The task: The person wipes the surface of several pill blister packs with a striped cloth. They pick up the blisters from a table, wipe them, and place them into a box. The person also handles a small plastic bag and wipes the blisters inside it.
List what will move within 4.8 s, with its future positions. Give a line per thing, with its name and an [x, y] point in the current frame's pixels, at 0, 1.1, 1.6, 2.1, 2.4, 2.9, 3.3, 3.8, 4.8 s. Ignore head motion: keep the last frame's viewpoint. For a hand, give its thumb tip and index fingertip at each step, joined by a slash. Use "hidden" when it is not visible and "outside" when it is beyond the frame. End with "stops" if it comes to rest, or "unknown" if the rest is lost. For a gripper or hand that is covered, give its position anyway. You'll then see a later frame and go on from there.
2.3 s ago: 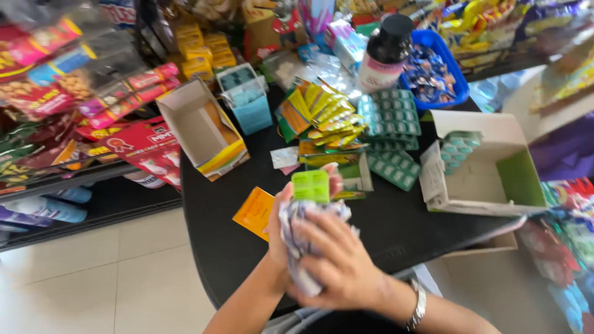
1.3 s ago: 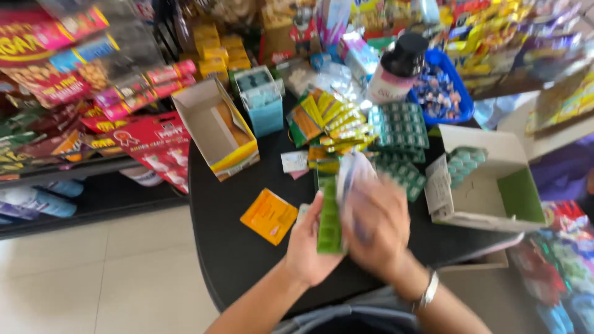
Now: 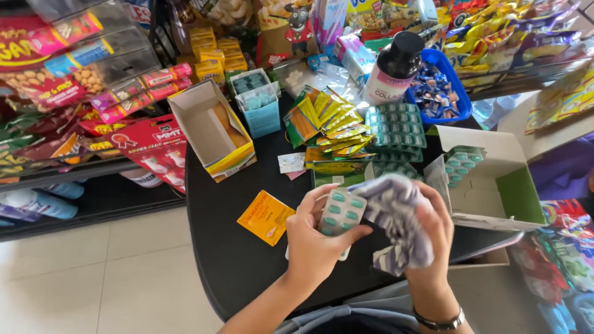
striped cloth: [397, 221] [354, 215] [366, 216] [358, 213] [401, 191] [371, 229] [376, 209] [359, 205] [351, 214]
blister pack of green pills: [341, 214] [338, 208] [341, 209] [345, 215] [348, 219] [345, 218] [341, 213] [338, 211] [341, 202]
left hand: [369, 230]/[339, 187] [351, 226]/[348, 184] [348, 226]/[352, 184] [348, 235]/[355, 211] [353, 228]/[364, 190] [354, 237]/[363, 192] [332, 211]/[347, 175] [327, 197]/[350, 182] [327, 194]/[352, 179]
right hand: [425, 207]/[409, 183] [346, 220]/[348, 209] [350, 218]/[354, 208] [357, 220]/[355, 206] [388, 204]/[389, 193] [360, 230]/[366, 216] [361, 216]/[368, 203] [345, 228]/[341, 220] [336, 246]/[333, 243]

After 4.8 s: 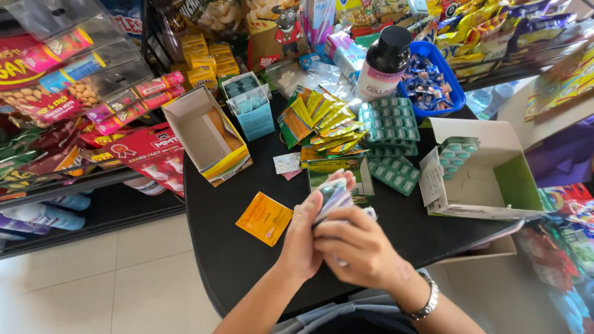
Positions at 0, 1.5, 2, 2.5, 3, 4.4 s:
striped cloth: [338, 208] [362, 216] [348, 219] [364, 207] [347, 202] [364, 204]
left hand: [314, 190]/[339, 173] [303, 185]/[329, 167] [310, 190]/[334, 173] [304, 187]/[327, 170] [298, 187]/[319, 164] [338, 230]/[346, 176]
right hand: [326, 241]/[321, 237] [354, 235]/[352, 233] [339, 241]/[337, 241] [356, 227]/[355, 225] [337, 197]/[343, 188] [350, 193]/[357, 185]

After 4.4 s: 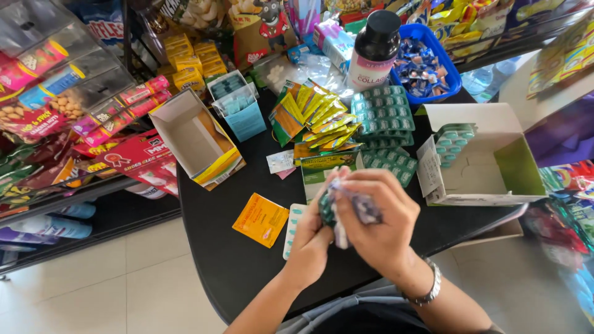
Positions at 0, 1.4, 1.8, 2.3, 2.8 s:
striped cloth: [355, 206] [386, 227] [396, 227] stops
blister pack of green pills: [328, 206] [356, 232] [481, 148] [461, 156] [471, 151]
left hand: [333, 232]/[338, 175] [339, 208]/[351, 179] [335, 209]/[329, 176] [311, 196]/[307, 176] [337, 222]/[310, 206]
right hand: [340, 195]/[347, 186] [371, 210]/[372, 185] [511, 150]/[513, 141] [473, 152]/[477, 141] [419, 216]/[423, 203]

